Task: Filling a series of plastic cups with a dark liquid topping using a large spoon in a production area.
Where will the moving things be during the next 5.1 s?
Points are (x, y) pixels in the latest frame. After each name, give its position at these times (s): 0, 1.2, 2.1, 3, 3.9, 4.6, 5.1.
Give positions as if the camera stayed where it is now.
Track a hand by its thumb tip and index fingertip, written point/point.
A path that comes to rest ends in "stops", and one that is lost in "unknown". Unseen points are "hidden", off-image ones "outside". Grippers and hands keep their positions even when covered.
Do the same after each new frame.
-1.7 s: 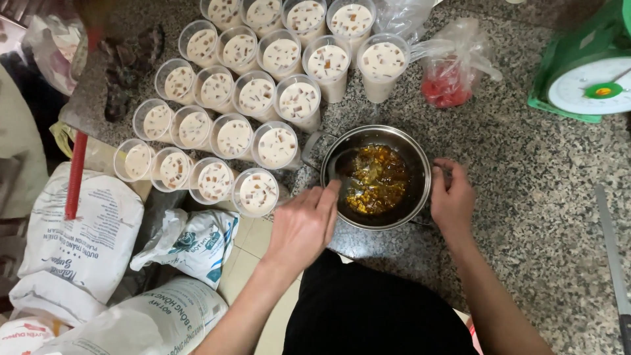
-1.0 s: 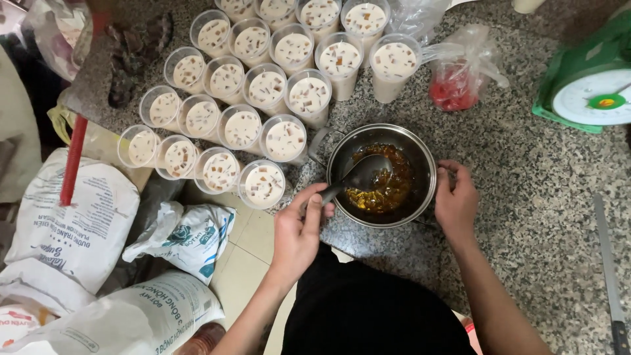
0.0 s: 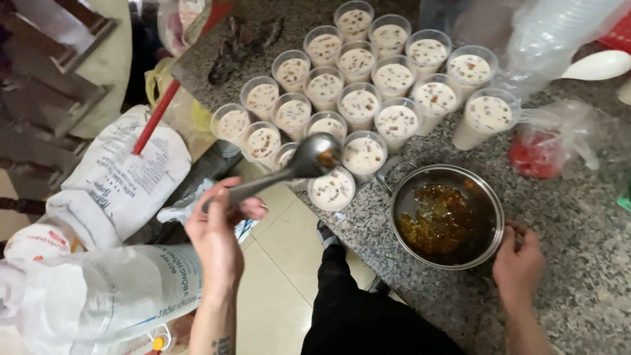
large metal spoon: (281, 176) (267, 160) (430, 225) (393, 209) (295, 190) (405, 207) (429, 217)
left hand: (222, 192)/(239, 182) (235, 205)/(238, 188) (404, 241)/(415, 230) (335, 208)/(352, 200) (268, 225)/(274, 210) (376, 231)/(383, 216) (408, 242)/(420, 230)

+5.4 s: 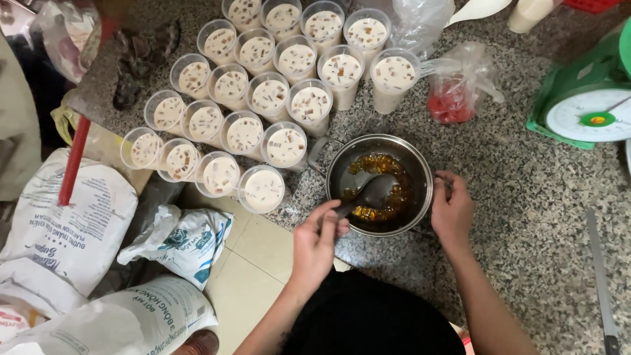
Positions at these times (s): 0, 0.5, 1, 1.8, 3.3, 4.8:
large metal spoon: (359, 201) (351, 185) (344, 94) (371, 92) (347, 154) (336, 21)
left hand: (334, 215)/(342, 204) (302, 192)/(319, 183) (290, 107)/(307, 94) (338, 135)/(352, 110) (283, 157)/(302, 149) (316, 58)/(320, 31)

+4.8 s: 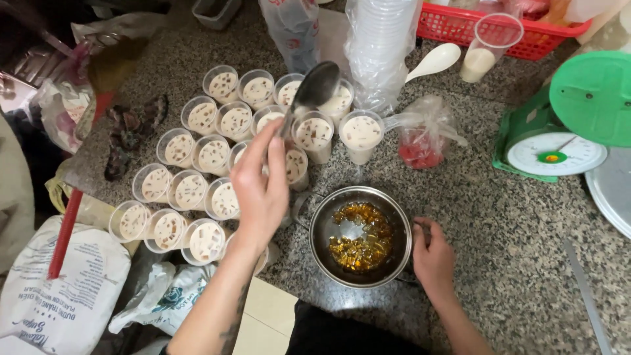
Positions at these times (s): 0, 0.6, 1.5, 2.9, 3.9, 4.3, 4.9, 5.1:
large metal spoon: (294, 108) (341, 241) (321, 251) (277, 232) (202, 88) (203, 92) (200, 94) (208, 114)
left hand: (279, 141)/(281, 117) (328, 273)/(337, 257) (298, 266)/(308, 253) (220, 259)/(241, 239) (184, 97)/(191, 84) (185, 100)/(191, 86) (172, 110)/(182, 95) (177, 128)/(190, 113)

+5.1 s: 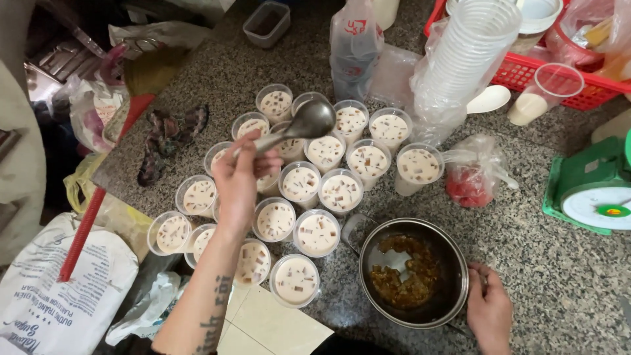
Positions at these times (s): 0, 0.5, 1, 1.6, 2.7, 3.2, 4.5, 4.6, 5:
large metal spoon: (282, 136) (308, 152) (383, 270) (393, 288) (293, 164) (328, 181) (392, 298) (391, 290) (385, 281)
left hand: (250, 147)/(263, 133) (296, 182)/(303, 163) (362, 292)/(372, 278) (367, 301)/(373, 283) (285, 179)/(282, 160) (310, 224)/(320, 201) (366, 305)/(375, 292) (365, 303)/(372, 288) (342, 280)/(358, 273)

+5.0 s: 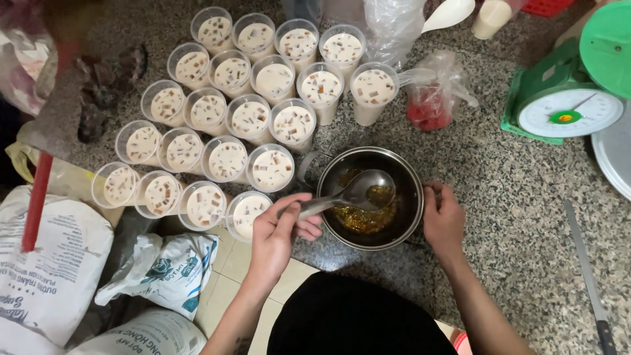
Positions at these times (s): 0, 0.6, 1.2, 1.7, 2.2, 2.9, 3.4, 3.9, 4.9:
large metal spoon: (337, 201) (269, 174) (128, 146) (112, 126) (130, 124) (134, 125) (87, 118) (103, 105) hidden
left hand: (294, 205)/(310, 197) (209, 192)/(230, 181) (77, 183)/(94, 164) (81, 153)/(91, 135) (108, 143)/(117, 126) (109, 147)/(119, 131) (72, 144)/(78, 125) (108, 139)/(104, 117) unknown
right hand: (430, 187)/(424, 187) (431, 189)/(426, 186) (439, 184)/(439, 189) (437, 184)/(438, 194) (437, 185)/(437, 188) stops

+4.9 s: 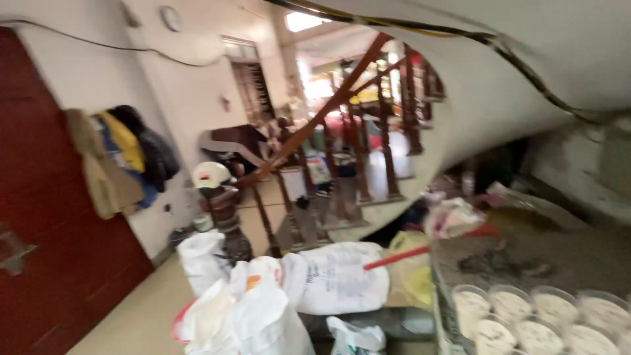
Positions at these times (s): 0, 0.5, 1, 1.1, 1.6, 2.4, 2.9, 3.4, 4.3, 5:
large metal spoon: hidden hidden hidden hidden outside outside outside outside (501, 311) (497, 307)

